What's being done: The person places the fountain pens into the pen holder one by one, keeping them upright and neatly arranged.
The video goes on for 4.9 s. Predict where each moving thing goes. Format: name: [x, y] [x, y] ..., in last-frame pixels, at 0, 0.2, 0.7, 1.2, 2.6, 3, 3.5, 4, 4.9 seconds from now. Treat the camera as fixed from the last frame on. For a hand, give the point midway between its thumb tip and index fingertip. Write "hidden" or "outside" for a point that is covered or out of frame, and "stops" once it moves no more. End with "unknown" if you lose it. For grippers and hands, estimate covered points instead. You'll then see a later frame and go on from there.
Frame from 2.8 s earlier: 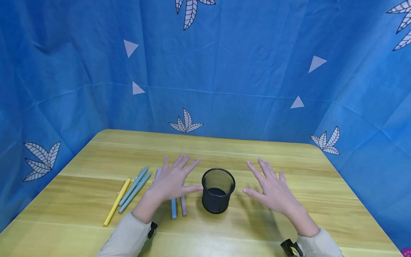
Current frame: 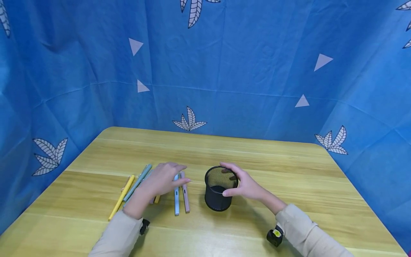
left hand: [190, 173] [188, 172] [184, 169] [178, 167] [148, 167] [140, 170] [135, 177] [135, 181] [136, 185]

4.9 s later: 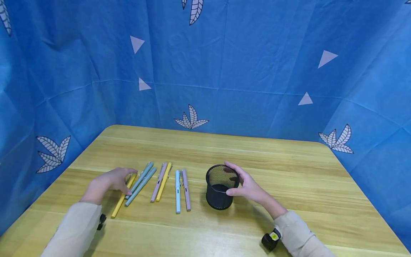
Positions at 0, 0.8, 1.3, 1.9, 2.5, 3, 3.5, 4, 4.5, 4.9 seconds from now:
yellow fountain pen: [124, 196] [125, 195] [120, 194] [115, 185] [120, 174] [137, 164] [155, 157] [163, 155] [175, 152] [184, 154]
left hand: [137, 183] [135, 181] [133, 180] [128, 169] [134, 160] [148, 152] [165, 144] [173, 142] [184, 138] [191, 138]

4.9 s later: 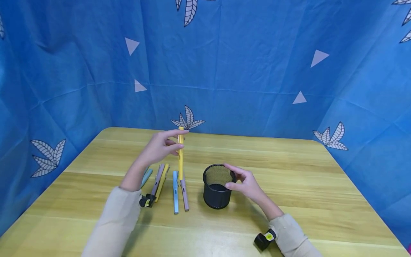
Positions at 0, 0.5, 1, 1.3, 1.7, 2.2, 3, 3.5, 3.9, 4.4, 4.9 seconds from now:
yellow fountain pen: [181, 153] [193, 153] [204, 154] [207, 155] [210, 158] [210, 163] [213, 173] [216, 182] stops
left hand: [188, 139] [199, 137] [209, 135] [212, 136] [214, 140] [215, 146] [219, 156] [219, 161] [219, 162] [215, 160] [209, 160]

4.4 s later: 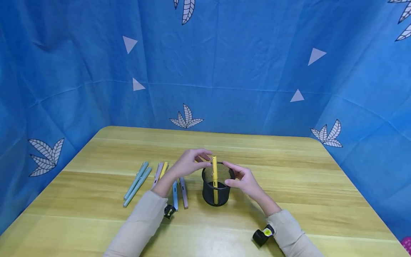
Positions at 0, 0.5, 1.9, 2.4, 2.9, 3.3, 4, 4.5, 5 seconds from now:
left hand: [214, 159] [207, 159] [191, 158] [186, 159] [181, 159] [177, 159] [170, 157] [165, 156] [154, 156]

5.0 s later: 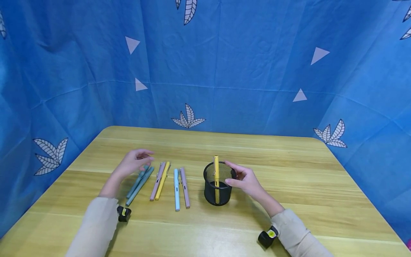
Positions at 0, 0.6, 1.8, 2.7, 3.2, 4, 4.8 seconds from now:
left hand: [156, 155] [149, 158] [149, 164] [149, 166] [147, 168] [143, 174] [143, 171]

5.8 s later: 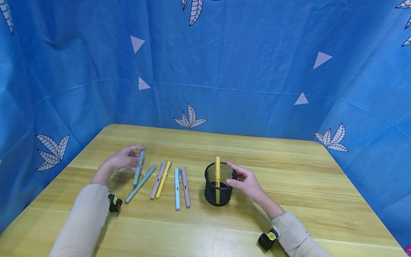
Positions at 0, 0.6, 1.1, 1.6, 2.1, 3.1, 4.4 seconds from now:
teal fountain pen: [139, 166] [146, 161] [155, 157] [161, 157] [168, 155] [184, 153] [198, 150]
left hand: [145, 152] [152, 150] [161, 147] [167, 145] [173, 144] [189, 142] [202, 139]

